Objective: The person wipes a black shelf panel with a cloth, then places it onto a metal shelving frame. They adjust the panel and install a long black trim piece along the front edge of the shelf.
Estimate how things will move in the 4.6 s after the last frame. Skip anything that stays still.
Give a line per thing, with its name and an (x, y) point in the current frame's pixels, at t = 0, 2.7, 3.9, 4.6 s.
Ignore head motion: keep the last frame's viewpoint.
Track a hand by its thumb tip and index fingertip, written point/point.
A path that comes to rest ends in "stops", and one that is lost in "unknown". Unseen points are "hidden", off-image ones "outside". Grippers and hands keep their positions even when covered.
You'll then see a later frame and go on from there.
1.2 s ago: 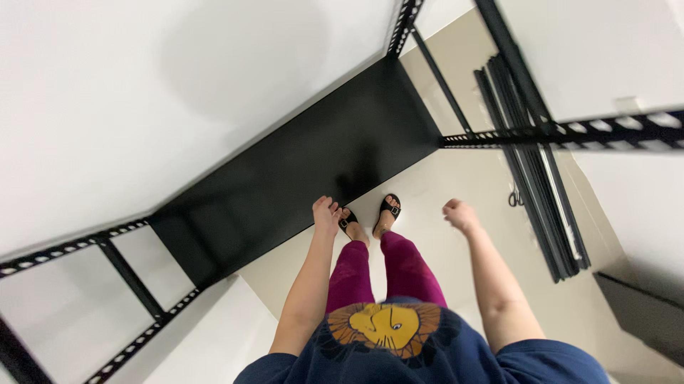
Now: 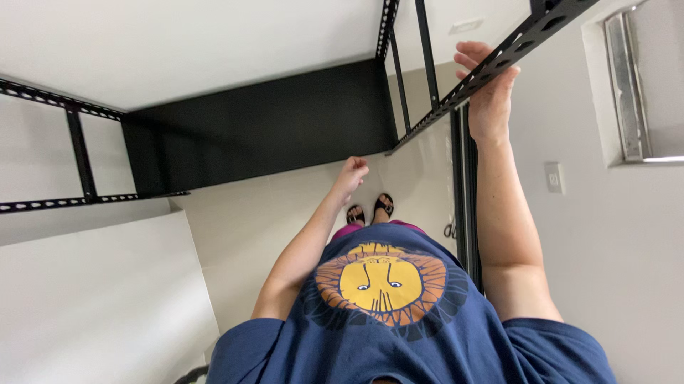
black perforated metal shelving frame: (470, 85) (403, 159) (411, 130) (411, 130)
left hand: (366, 169)/(365, 164) (432, 124)/(420, 125) (405, 223)/(382, 221) (344, 191)/(329, 186)
right hand: (518, 72)/(470, 47) outside (427, 184)/(428, 178) (361, 171)/(360, 164)

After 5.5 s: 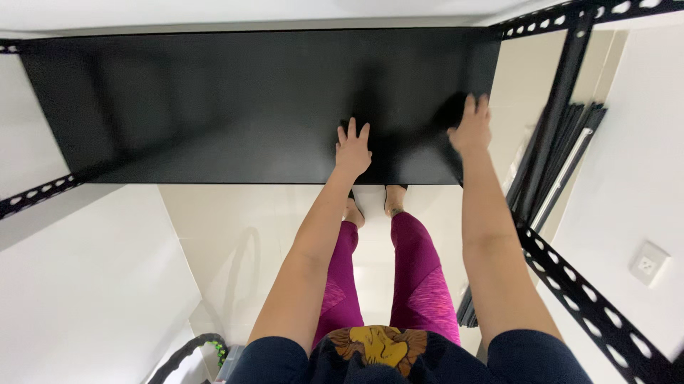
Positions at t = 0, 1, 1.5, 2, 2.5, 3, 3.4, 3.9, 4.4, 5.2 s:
black shelf panel: (267, 107) (274, 109) (279, 109) (283, 110) (285, 100) (283, 98) (279, 99) (282, 99) (282, 101) (276, 99)
left hand: (368, 155)/(366, 124) (419, 137)/(423, 104) (447, 134)/(457, 105) (479, 116)/(487, 108) (475, 115)/(485, 113) (471, 118)/(484, 111) (467, 121)/(485, 109) (485, 67)/(496, 34) (483, 64)/(496, 33) (480, 65)/(492, 33)
right hand: (450, 133)/(472, 94) (482, 117)/(480, 117) (481, 110)/(474, 111) (483, 119)/(489, 114) (461, 133)/(476, 129) (480, 127)/(475, 133) (483, 129)/(473, 134) (498, 67)/(498, 66) (497, 63)/(482, 62) (494, 59)/(480, 59)

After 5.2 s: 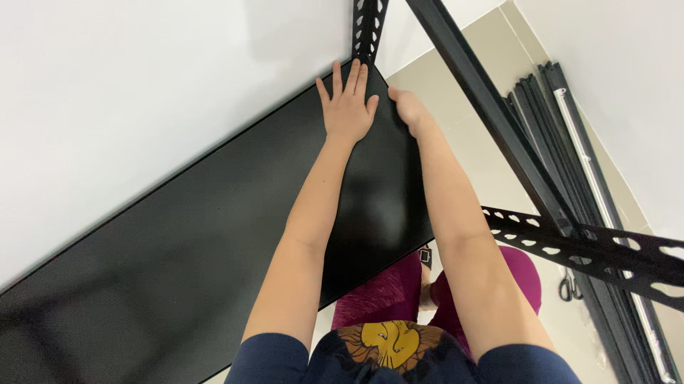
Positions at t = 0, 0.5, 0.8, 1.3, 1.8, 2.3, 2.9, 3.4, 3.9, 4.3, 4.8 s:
black shelf panel: (198, 256) (197, 258) (200, 261) (190, 268) stops
left hand: (376, 97)/(363, 65) (376, 96)/(363, 64) (380, 98)/(365, 64) (370, 133)/(375, 130) (360, 138)/(363, 150) (365, 134)/(367, 151) (417, 99)/(425, 97) (478, 91)/(493, 87) (504, 115)/(501, 94) (504, 119)/(502, 96) (473, 143)/(481, 129)
right hand: (393, 87)/(384, 97) (395, 85)/(382, 94) (387, 140)/(389, 124) (407, 171)/(407, 194) (368, 67)/(370, 96) (357, 69)/(356, 89) (535, 221)/(577, 204) (540, 205)/(535, 195) (549, 207)/(546, 195) (553, 206)/(550, 196) (518, 238)/(571, 205)

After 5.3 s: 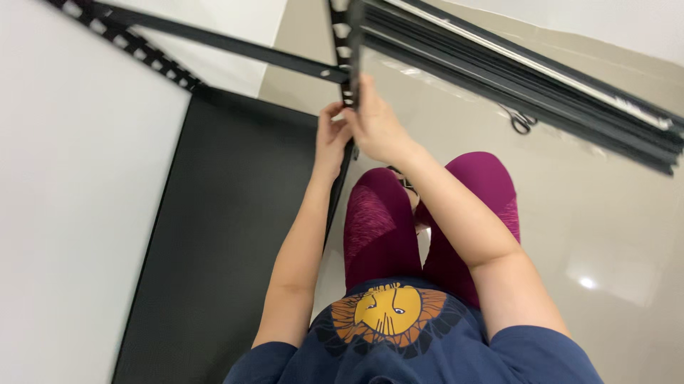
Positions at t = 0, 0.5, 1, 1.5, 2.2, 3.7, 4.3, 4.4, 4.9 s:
long black metal trim piece: (508, 102) (508, 102) (508, 102) (508, 102) (519, 119) outside outside outside outside
left hand: (351, 122)/(341, 104) (427, 164)/(425, 155) (468, 157)/(465, 150) (474, 144)/(469, 139) (471, 140)/(467, 137) outside unknown
right hand: (348, 111)/(357, 71) (379, 138)/(379, 86) (519, 148)/(522, 137) (521, 121)/(524, 115) (528, 119)/(541, 120) outside outside outside outside

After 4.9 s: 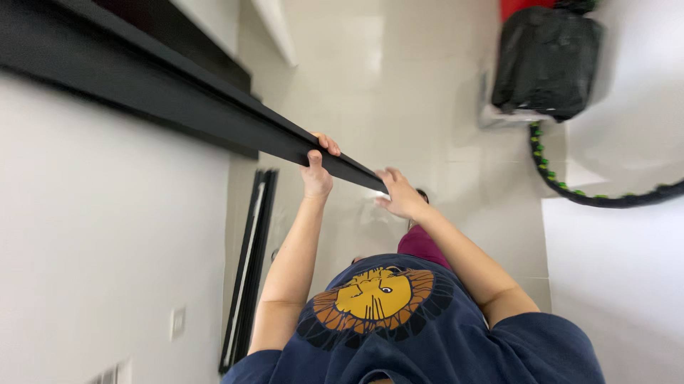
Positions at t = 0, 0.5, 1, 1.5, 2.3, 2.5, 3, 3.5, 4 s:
long black metal trim piece: (315, 155) (436, 17) outside outside outside outside outside outside (557, 31)
gray cloth: hidden outside outside outside outside outside outside outside (563, 72)
left hand: (313, 156)/(325, 145) (445, 24)/(443, 32) outside outside outside outside outside outside outside/(520, 68)
right hand: (376, 201)/(378, 171) (444, 108)/(446, 89) (454, 4)/outside outside outside outside outside outside (503, 90)/(519, 99)

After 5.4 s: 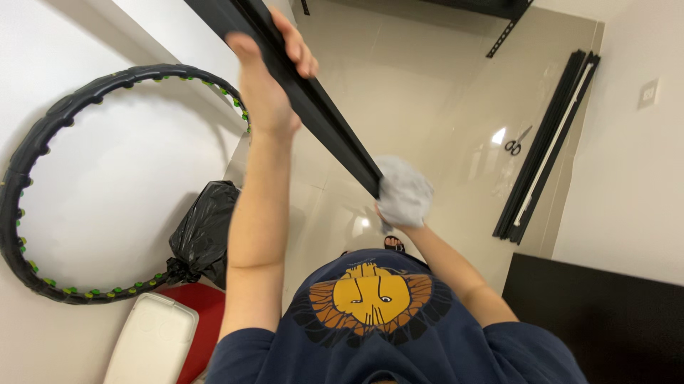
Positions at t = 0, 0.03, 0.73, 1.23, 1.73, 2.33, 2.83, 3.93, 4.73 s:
long black metal trim piece: (315, 112) (318, 111) (308, 106) (360, 119) (392, 110) (422, 105) (380, 153) (422, 115) (420, 20)
gray cloth: (403, 192) (405, 197) (390, 203) (389, 109) (419, 102) (471, 70) (415, 135) (521, 190) (514, 100)
left hand: (233, 47)/(290, 32) (224, 37)/(285, 26) (227, 46)/(298, 28) (365, 136)/(369, 121) (389, 182)/(380, 154) (374, 195)/(376, 185) (393, 195)/(394, 189) (432, 111)/(430, 120) outside
right hand: (384, 189)/(381, 176) (386, 193)/(383, 180) (383, 207)/(377, 193) (384, 140)/(378, 131) (402, 106)/(397, 90) (465, 90)/(457, 64) (415, 129)/(411, 116) (501, 185)/(519, 183) (452, 66)/(456, 69)

